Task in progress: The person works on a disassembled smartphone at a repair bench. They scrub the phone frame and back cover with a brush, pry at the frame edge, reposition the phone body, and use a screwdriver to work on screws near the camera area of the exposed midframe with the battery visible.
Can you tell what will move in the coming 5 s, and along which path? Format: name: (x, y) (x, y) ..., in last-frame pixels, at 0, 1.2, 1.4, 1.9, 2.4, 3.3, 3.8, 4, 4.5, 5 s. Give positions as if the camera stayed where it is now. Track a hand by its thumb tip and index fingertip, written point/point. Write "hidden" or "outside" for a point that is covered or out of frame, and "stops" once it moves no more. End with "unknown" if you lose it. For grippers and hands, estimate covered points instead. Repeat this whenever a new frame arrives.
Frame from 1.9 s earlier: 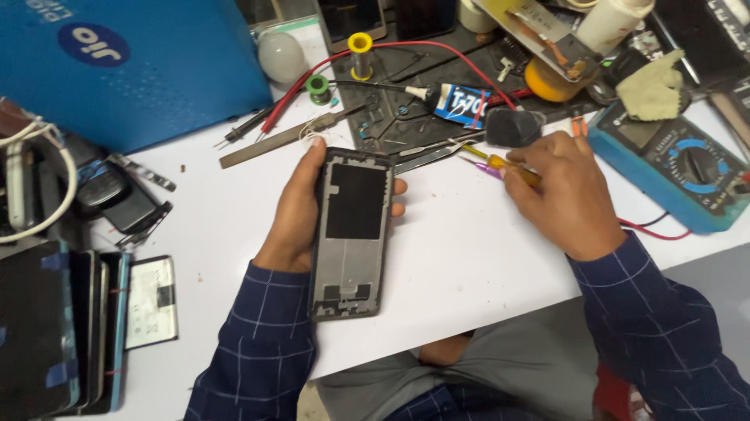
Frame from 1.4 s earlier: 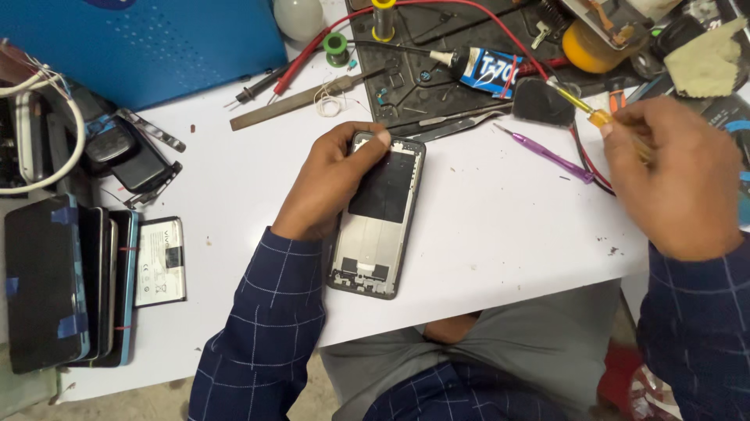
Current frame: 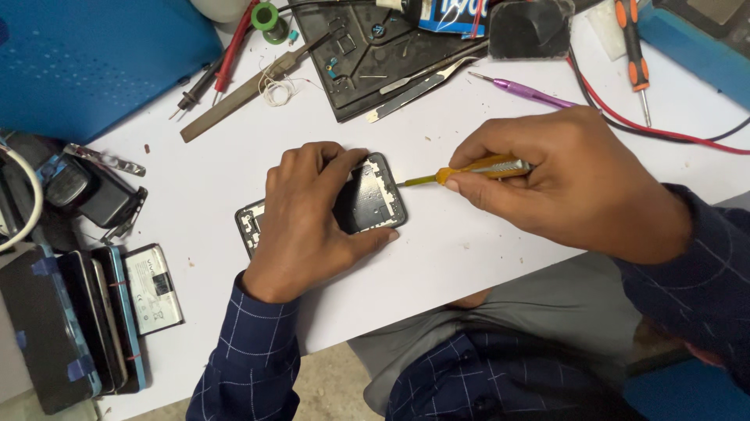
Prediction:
yellow screwdriver: (469, 173) (481, 192) (479, 196) (468, 205) (458, 213) (414, 144) (423, 190) (451, 221) (429, 159) (419, 184)
left hand: (384, 237)/(362, 154) (393, 236)/(367, 157) (391, 233)/(363, 157) (386, 232)/(365, 155) (392, 228)/(365, 153) (390, 227)/(360, 152) (393, 228)/(360, 155) (394, 226)/(362, 154) (389, 228)/(371, 144) (389, 234)/(372, 149)
right hand: (462, 188)/(461, 169) (470, 218)/(481, 200) (487, 224)/(487, 204) (451, 173)/(457, 167) (469, 253)/(456, 209) (395, 137)/(407, 138) (440, 180)/(460, 176) (476, 250)/(456, 214) (446, 151)/(441, 143) (412, 157)/(417, 142)

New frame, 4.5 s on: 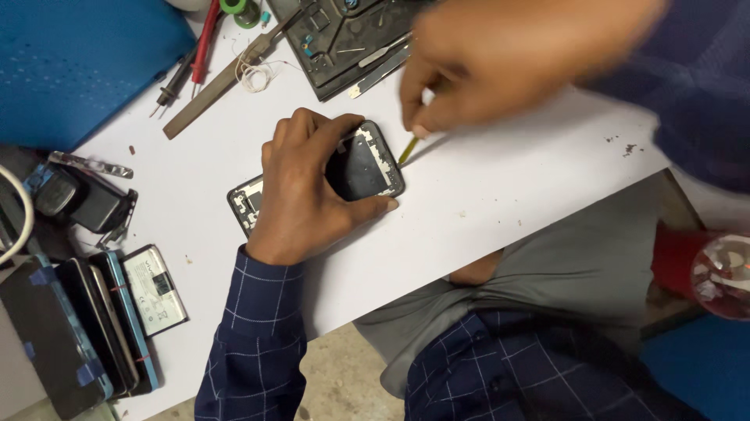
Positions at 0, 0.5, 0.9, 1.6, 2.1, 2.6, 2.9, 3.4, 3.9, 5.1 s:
disassembled smartphone body: (316, 187) (317, 187) (335, 184) (340, 142) (313, 186) (312, 198) (315, 195) (315, 193) (316, 193) (322, 193)
yellow screwdriver: (418, 133) (407, 150) (470, 186) (494, 97) (448, 129) (406, 165) (394, 162) (342, 168) (398, 184) (430, 136)
left hand: (385, 207)/(358, 123) (385, 214)/(359, 127) (405, 215)/(383, 124) (391, 204)/(417, 169) (362, 189)/(251, 151) (345, 223)/(253, 161) (350, 222)/(269, 173) (347, 221)/(283, 180) (351, 191)/(285, 188) (354, 208)/(284, 164)
right hand: (433, 121)/(428, 115) (398, 128)/(402, 113) (470, 201)/(474, 181) (500, 116)/(491, 85) (454, 149)/(448, 117) (426, 181)/(410, 162) (405, 172)/(394, 155) (355, 137)/(380, 130) (406, 202)/(433, 197) (438, 149)/(439, 141)

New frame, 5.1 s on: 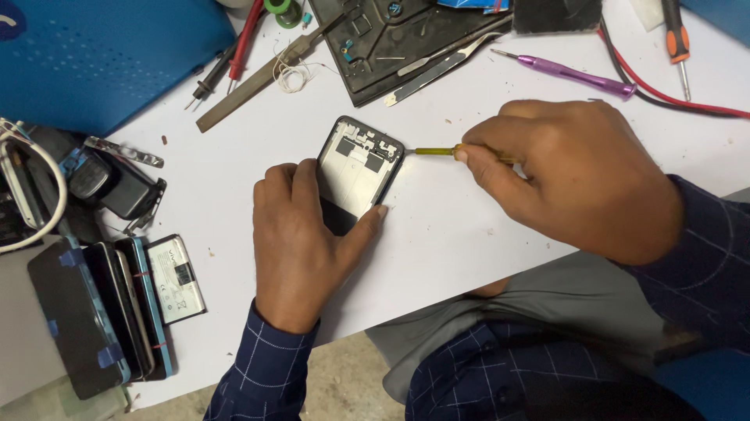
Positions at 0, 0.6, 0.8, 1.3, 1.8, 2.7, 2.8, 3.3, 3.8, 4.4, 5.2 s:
disassembled smartphone body: (346, 196) (349, 196) (347, 195) (361, 201) (375, 201) (395, 158) (392, 160) (386, 161) (383, 165) (395, 163) (410, 144)
yellow screwdriver: (466, 152) (406, 156) (445, 147) (497, 141) (566, 60) stops
left hand: (377, 213)/(311, 164) (379, 211)/(314, 163) (377, 212)/(315, 163) (392, 212)/(328, 162) (393, 196)/(352, 168) (424, 197)/(372, 130) (421, 196)/(374, 129) (404, 181)/(371, 131) (381, 172)/(401, 145) (462, 219)/(354, 96) (441, 137)/(398, 64)
right hand: (470, 163)/(471, 155) (450, 127)/(450, 127) (463, 134)/(476, 133) (500, 128)/(500, 115) (540, 72)/(548, 30) (433, 218)/(402, 159) (434, 218)/(403, 167) (436, 216)/(403, 182) (459, 236)/(422, 198) (493, 83)/(471, 146) (478, 83)/(422, 39)

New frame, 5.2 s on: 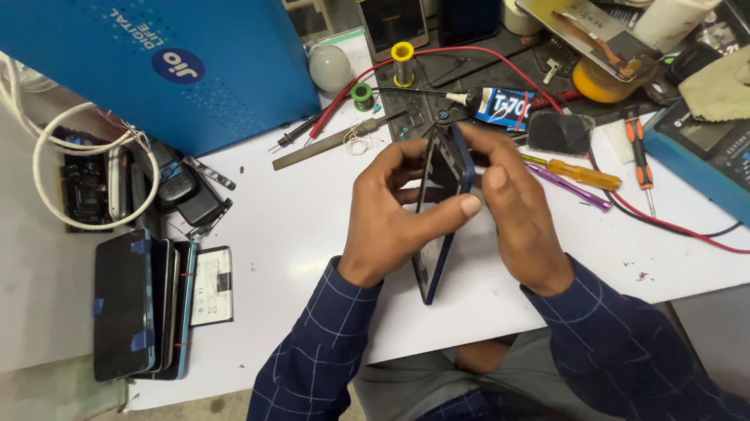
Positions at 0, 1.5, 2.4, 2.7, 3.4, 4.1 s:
disassembled smartphone body: (443, 208) (378, 211) (375, 216) (376, 217) stops
black pry card with gold GLASS lettering: (559, 132) (573, 127) (474, 195) (485, 185) (477, 188) (468, 218)
left hand: (469, 206)/(441, 151) (434, 242)/(407, 167) (434, 232)/(417, 168) (437, 235)/(422, 170) (442, 233)/(423, 168) (447, 229)/(416, 170)
right hand: (503, 173)/(463, 138) (566, 141)/(587, 135) (463, 203)/(465, 181) (474, 191)/(480, 177) (463, 195)/(475, 201) (458, 223)/(477, 240)

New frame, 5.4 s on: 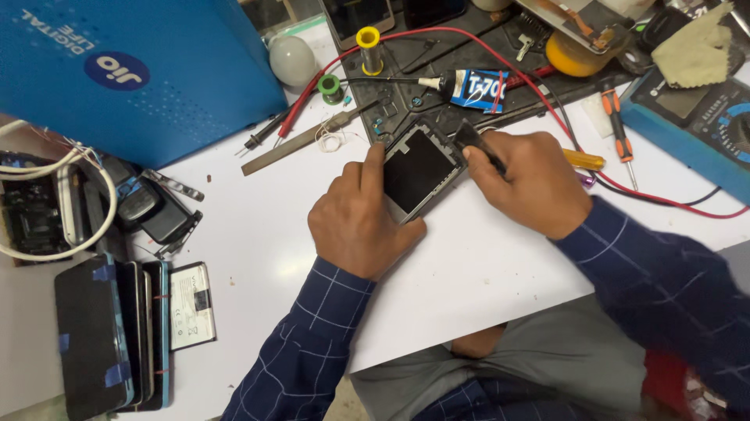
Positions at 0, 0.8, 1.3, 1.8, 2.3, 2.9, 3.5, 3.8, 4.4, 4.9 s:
disassembled smartphone body: (397, 193) (395, 198) (376, 200) (366, 207) (365, 210) (383, 220) (398, 225) (399, 236) (406, 238) (410, 217)
black pry card with gold GLASS lettering: (479, 149) (475, 168) (469, 170) (452, 176) (460, 186) (461, 165) (450, 148) (458, 163) (486, 188) (516, 142)
left hand: (413, 220)/(379, 142) (407, 229)/(377, 147) (418, 227)/(384, 151) (429, 215)/(398, 150) (432, 210)/(389, 151) (382, 236)/(364, 208) (363, 160)/(433, 186) (373, 170)/(435, 191) (399, 172)/(449, 216) (396, 149)/(448, 205)
right hand: (465, 152)/(487, 165) (464, 168)/(466, 194) (455, 180)/(474, 200) (449, 190)/(463, 195) (451, 194)/(466, 220) (448, 172)/(465, 189) (446, 154)/(459, 157) (447, 167)/(459, 178) (493, 199)/(496, 197) (520, 167)/(526, 169)

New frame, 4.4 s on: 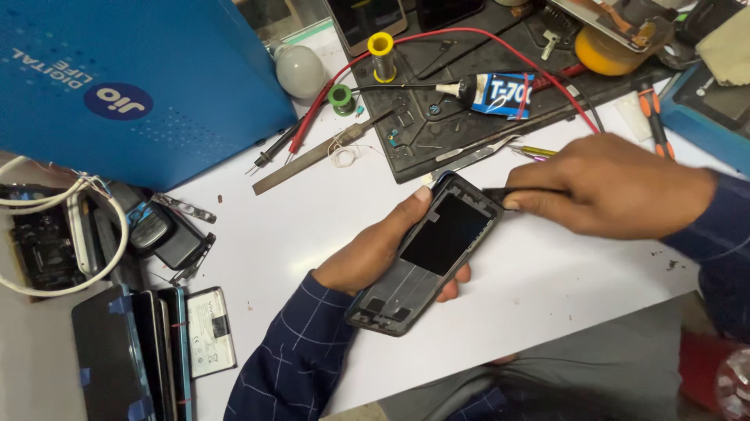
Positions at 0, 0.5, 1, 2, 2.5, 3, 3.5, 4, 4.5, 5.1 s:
disassembled smartphone body: (427, 253) (433, 235) (418, 194) (382, 195) (388, 199) (390, 203) (392, 208) (402, 194) (396, 201) (420, 229)
black pry card with gold GLASS lettering: (510, 195) (541, 146) (537, 33) (436, 235) (443, 221) (436, 222) (448, 279) (467, 238) (520, 221) (531, 225)
left hand: (417, 185)/(471, 227) (416, 166)/(471, 220) (354, 128)/(459, 152) (343, 144)/(393, 147) (354, 152)/(398, 152) (366, 150)/(395, 166) (375, 153)/(393, 173) (399, 158)/(419, 160) (340, 166)/(421, 129) (366, 169)/(448, 157)
right hand: (518, 209)/(520, 204) (546, 173)/(552, 174) (537, 83)/(537, 80) (414, 246)/(422, 269) (420, 234)/(427, 251) (412, 241)/(431, 265) (421, 302)/(435, 312) (460, 243)/(465, 274) (498, 222)/(491, 247) (503, 231)/(497, 238)

